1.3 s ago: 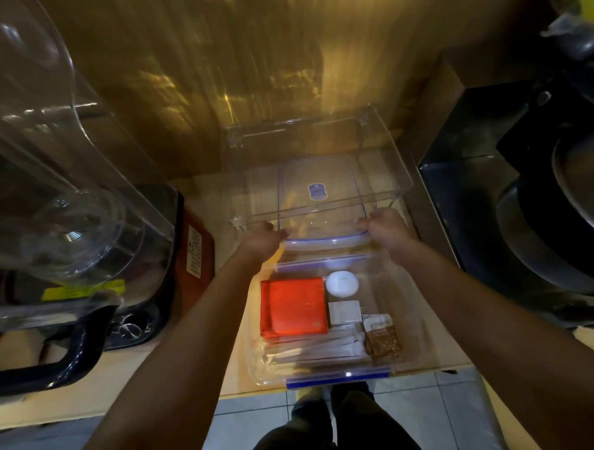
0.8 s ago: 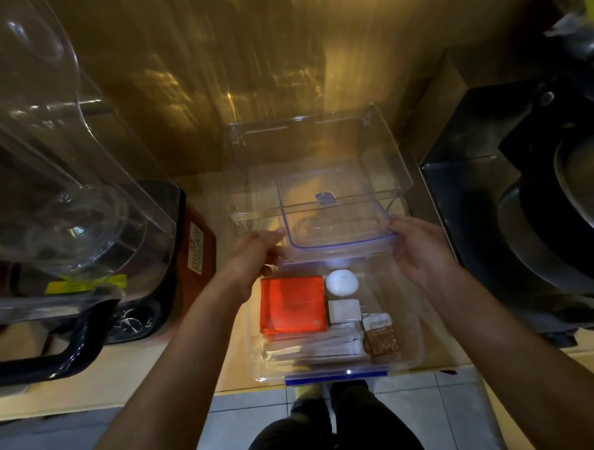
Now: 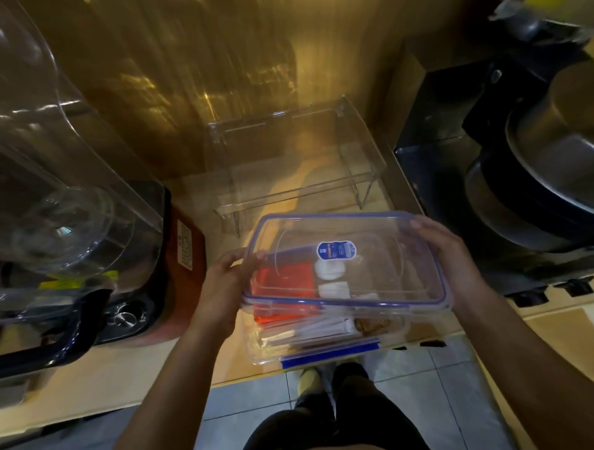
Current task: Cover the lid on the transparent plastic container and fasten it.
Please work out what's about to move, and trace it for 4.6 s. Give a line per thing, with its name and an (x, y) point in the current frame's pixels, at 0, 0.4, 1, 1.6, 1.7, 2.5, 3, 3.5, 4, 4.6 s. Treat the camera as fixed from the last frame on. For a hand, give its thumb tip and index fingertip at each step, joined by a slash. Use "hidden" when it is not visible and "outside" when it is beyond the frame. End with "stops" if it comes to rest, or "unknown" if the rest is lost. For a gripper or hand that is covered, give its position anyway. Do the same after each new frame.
clear plastic lid with blue rim and sticker: (342, 256) (319, 281) (319, 288) (315, 278) stops
clear plastic container with blue latches: (325, 306) (325, 306) (325, 306) (325, 306) (325, 306) (319, 283) (321, 289) stops
left hand: (266, 254)/(263, 256) (251, 293)/(238, 284) (253, 303)/(236, 286) (293, 265)/(273, 232) (294, 264)/(274, 231) (294, 262)/(273, 229) (343, 334)/(333, 298) (329, 348)/(345, 306) (343, 337)/(324, 319) (341, 332)/(326, 319)
right hand: (408, 228)/(396, 223) (365, 247)/(374, 221) (365, 250)/(370, 235) (348, 245)/(351, 214) (346, 241)/(350, 213) (320, 236)/(320, 223) (304, 237)/(305, 219) (305, 237)/(305, 219) (300, 236)/(310, 224) (285, 239)/(290, 231)

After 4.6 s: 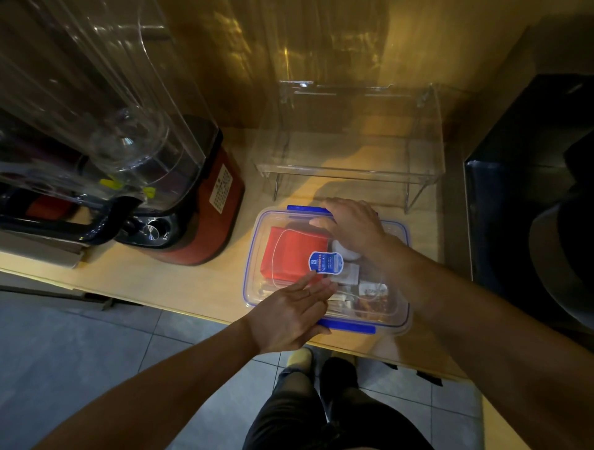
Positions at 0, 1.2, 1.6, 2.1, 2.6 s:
clear plastic lid with blue rim and sticker: (327, 265) (329, 259) (344, 170) (344, 44) (351, 86)
clear plastic container with blue latches: (327, 275) (328, 275) (336, 209) (334, 72) (347, 106)
left hand: (329, 321)/(321, 303) (259, 251)/(259, 261) (221, 175)/(230, 160) (266, 51)/(253, 32) (287, 91)/(274, 76)
right hand: (311, 215)/(320, 210) (397, 250)/(399, 248) (464, 168)/(462, 165) (430, 34)/(452, 27) (422, 85)/(439, 76)

